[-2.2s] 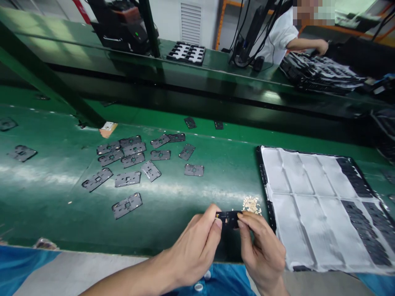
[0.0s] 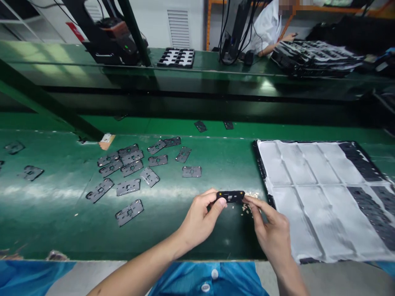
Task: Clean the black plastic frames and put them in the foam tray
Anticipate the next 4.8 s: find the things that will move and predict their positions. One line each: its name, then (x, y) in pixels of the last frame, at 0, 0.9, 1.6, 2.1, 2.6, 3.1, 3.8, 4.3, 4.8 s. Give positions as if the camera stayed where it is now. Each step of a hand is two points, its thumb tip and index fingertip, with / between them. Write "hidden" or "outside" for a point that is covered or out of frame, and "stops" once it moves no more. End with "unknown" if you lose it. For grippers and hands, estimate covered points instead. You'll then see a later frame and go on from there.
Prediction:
black plastic frame: (230, 197) (238, 201) (221, 215) (219, 218) (219, 219) (219, 221) (217, 223) (210, 221) (207, 221)
left hand: (222, 198)/(224, 213) (221, 211)/(229, 199) (215, 217)/(218, 231) (213, 220)/(214, 235) (213, 222)/(213, 237) (212, 224)/(214, 239) (209, 228)/(212, 242) (200, 213)/(201, 230) (196, 210)/(198, 229)
right hand: (248, 203)/(241, 197) (248, 204)/(246, 192) (232, 209)/(228, 208) (232, 213)/(226, 213) (232, 213)/(226, 214) (232, 212)/(229, 219) (228, 212)/(228, 222) (220, 218)/(217, 218) (216, 221)/(215, 220)

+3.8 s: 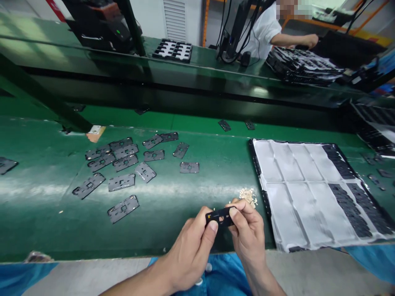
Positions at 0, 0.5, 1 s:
black plastic frame: (220, 217) (214, 215) (212, 215)
left hand: (214, 221)/(215, 236) (205, 208)/(205, 224) (201, 204)/(202, 223)
right hand: (232, 207)/(231, 216) (224, 212)/(221, 213) (220, 215)/(219, 214)

